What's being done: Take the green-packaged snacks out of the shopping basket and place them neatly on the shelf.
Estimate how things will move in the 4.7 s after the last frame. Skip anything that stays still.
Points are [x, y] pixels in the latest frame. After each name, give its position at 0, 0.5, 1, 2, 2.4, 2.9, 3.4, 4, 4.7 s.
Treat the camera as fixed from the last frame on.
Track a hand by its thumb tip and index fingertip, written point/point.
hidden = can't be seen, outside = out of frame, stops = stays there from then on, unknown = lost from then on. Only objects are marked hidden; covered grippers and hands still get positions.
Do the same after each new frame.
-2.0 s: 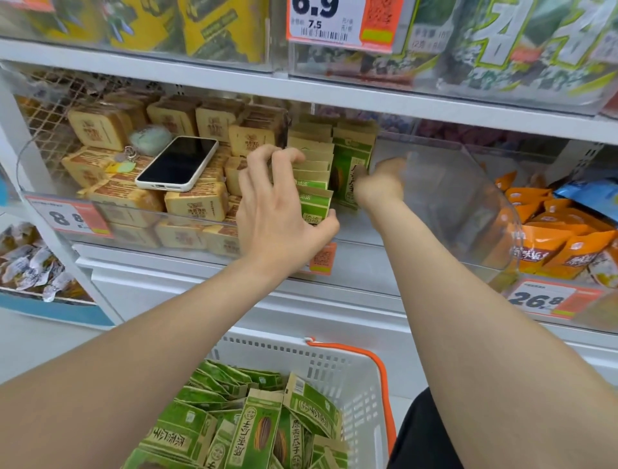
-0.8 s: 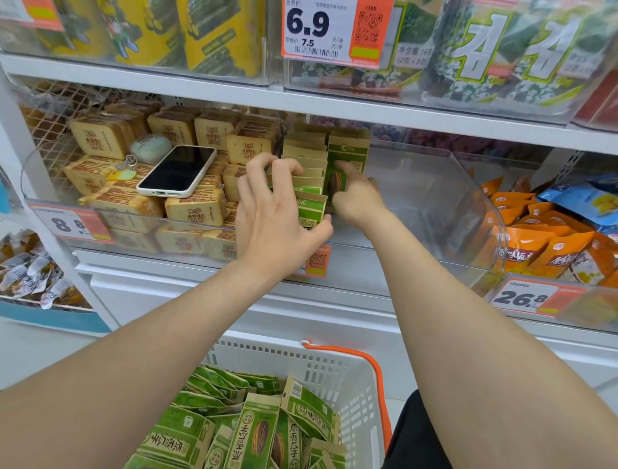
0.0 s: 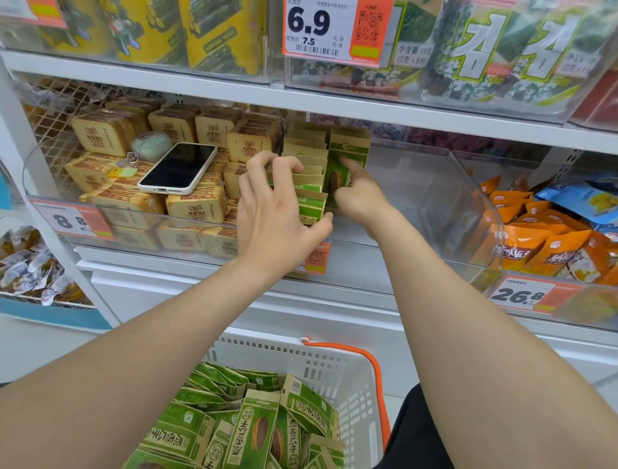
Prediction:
green sunflower seed packet: hidden outside outside outside [336, 452] [320, 348] [335, 292] [351, 231] [372, 196]
left hand: [328, 216]/[295, 172] [335, 236]/[305, 180] [312, 374]/[302, 364] outside [331, 403]/[327, 406] [281, 285]/[306, 313] [307, 227]/[291, 249] [335, 202]/[320, 206] [323, 218]/[313, 171]
right hand: [342, 197]/[339, 157] [369, 176]/[358, 185] [329, 328]/[351, 350] outside [345, 448]/[336, 394] [301, 343]/[318, 310] [363, 239]/[375, 249] [381, 198]/[367, 202] [382, 182]/[392, 180]

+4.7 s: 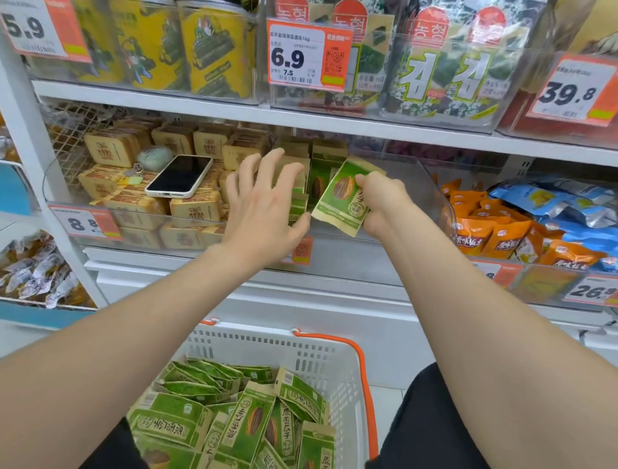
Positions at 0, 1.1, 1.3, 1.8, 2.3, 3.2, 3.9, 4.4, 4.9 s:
green sunflower seed packet: [348, 196] [325, 188] stops
green sunflower seed packet: [247, 424] [247, 424] [247, 424] [247, 424] [247, 424] [245, 429] [279, 371] [302, 330] [310, 248]
left hand: [305, 213]/[296, 175] [304, 213]/[279, 175] [304, 213]/[280, 175] [312, 216]/[284, 172] [284, 229]/[276, 214] [223, 456]/[274, 435] [302, 394]/[290, 354] [276, 289]/[290, 322] [274, 214]/[289, 241]
right hand: [355, 184]/[363, 182] [331, 195]/[352, 176] [330, 197]/[338, 174] [320, 208]/[313, 196] [330, 197]/[324, 191] [283, 395]/[280, 399] [305, 371]/[301, 354] [304, 300]/[307, 301] [307, 236]/[310, 231]

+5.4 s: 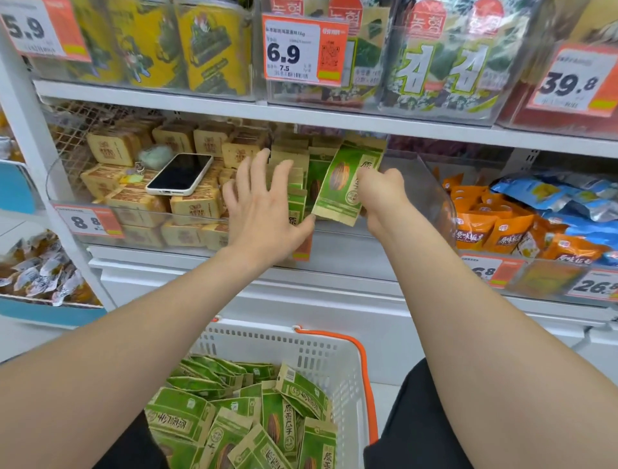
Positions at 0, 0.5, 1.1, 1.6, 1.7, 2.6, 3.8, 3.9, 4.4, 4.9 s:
green sunflower seed packet: [347, 180] [325, 190] stops
green sunflower seed packet: [303, 392] [303, 392] [303, 392] [303, 392] [303, 392] [305, 392] [314, 391] [317, 377] [333, 277] [372, 168]
left hand: [313, 217]/[287, 169] [308, 204]/[283, 173] [311, 208]/[287, 170] [296, 283]/[276, 289] [295, 304]/[280, 310] [272, 407]/[285, 396] [289, 373]/[303, 367] [291, 369]/[304, 357] [311, 256]/[313, 250] [300, 217]/[298, 208]
right hand: [359, 176]/[365, 173] [337, 192]/[338, 182] [338, 198]/[344, 198] [312, 247]/[315, 250] [307, 274]/[315, 276] [304, 326]/[303, 329] [345, 341]/[350, 349] [345, 343]/[355, 351] [336, 257]/[332, 295] [378, 158]/[395, 164]

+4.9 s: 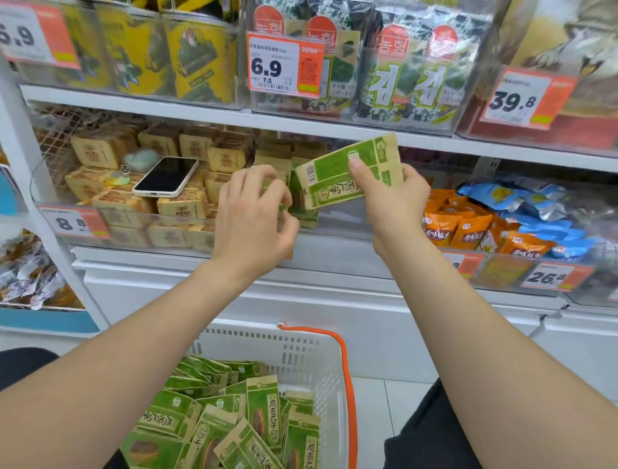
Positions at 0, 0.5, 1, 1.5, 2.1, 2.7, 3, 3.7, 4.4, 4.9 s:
green sunflower seed packet: [349, 172] [307, 196] [304, 195] [297, 192] [306, 203] [313, 198] [309, 198] stops
green sunflower seed packet: [247, 450] [247, 450] [247, 450] [247, 450] [247, 450] [247, 450] [247, 450] [247, 450] [247, 450] outside
left hand: [282, 217]/[281, 208] [292, 215]/[280, 185] [289, 216]/[278, 190] [287, 218]/[279, 195] [291, 218]/[272, 167] [292, 214]/[275, 168] [292, 214]/[274, 168] [299, 214]/[271, 168] [270, 341]/[261, 343] [236, 454]/[265, 431]
right hand: [352, 163]/[368, 169] [309, 198]/[322, 186] [305, 193]/[317, 195] [290, 215]/[303, 184] [292, 204]/[314, 204] [306, 195]/[329, 203] [292, 213]/[314, 206] [297, 209]/[317, 210] [292, 314]/[296, 317] [312, 421]/[311, 428]

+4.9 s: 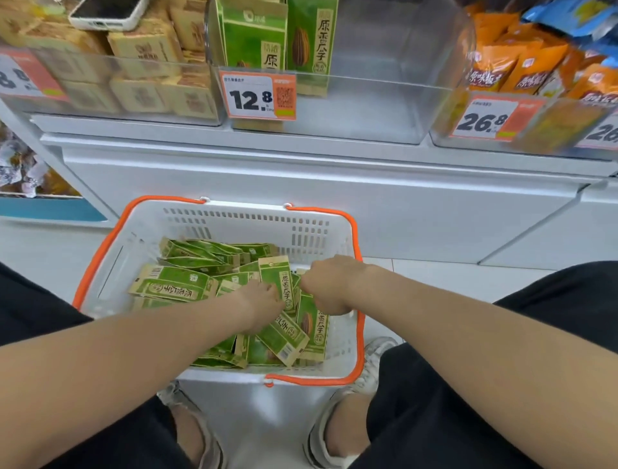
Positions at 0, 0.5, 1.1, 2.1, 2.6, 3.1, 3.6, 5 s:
green sunflower seed packet: [280, 335] [268, 321] [290, 254] [300, 137] [352, 1] [324, 48] [313, 46] [311, 36]
left hand: [254, 315]/[279, 299] [261, 334]/[262, 322] [292, 223]/[292, 235] [285, 107]/[293, 105] [253, 20]/[256, 0] [291, 64]/outside [289, 65]/outside [256, 281]/[271, 271]
right hand: [323, 288]/[322, 293] [317, 283]/[314, 287] [291, 227]/[294, 221] [305, 122]/[300, 94] outside [336, 24]/[335, 10] [298, 51]/[322, 56] [314, 272]/[304, 269]

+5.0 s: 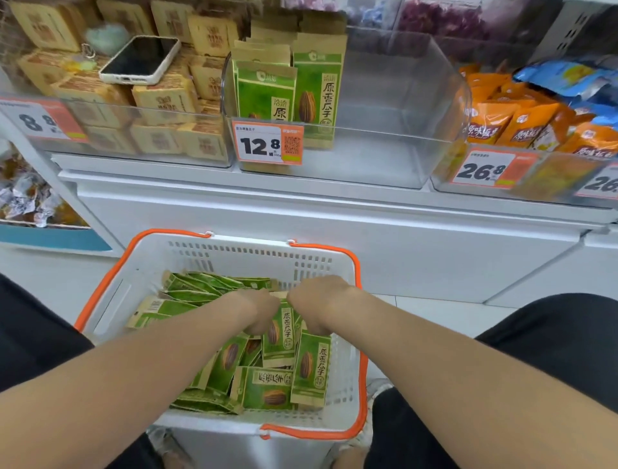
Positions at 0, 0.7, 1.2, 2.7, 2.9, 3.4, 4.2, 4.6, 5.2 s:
green sunflower seed packet: [280, 331] [288, 323] [311, 224] [333, 46] [330, 42] [361, 59] [325, 98] [314, 95] [316, 86]
left hand: [256, 318]/[272, 307] [284, 297]/[292, 288] [273, 190]/[276, 198] [301, 45]/[286, 17] [308, 32]/[308, 19] [348, 67]/[340, 73] [292, 108]/[252, 31] [289, 107]/[253, 33] [290, 92]/[270, 48]
right hand: [316, 312]/[306, 309] [325, 291]/[319, 290] [311, 205]/[308, 214] [326, 39]/[338, 9] [321, 32]/[321, 25] [363, 55]/[362, 57] [329, 103]/[333, 79] [294, 120]/[323, 107] [347, 89]/[356, 96]

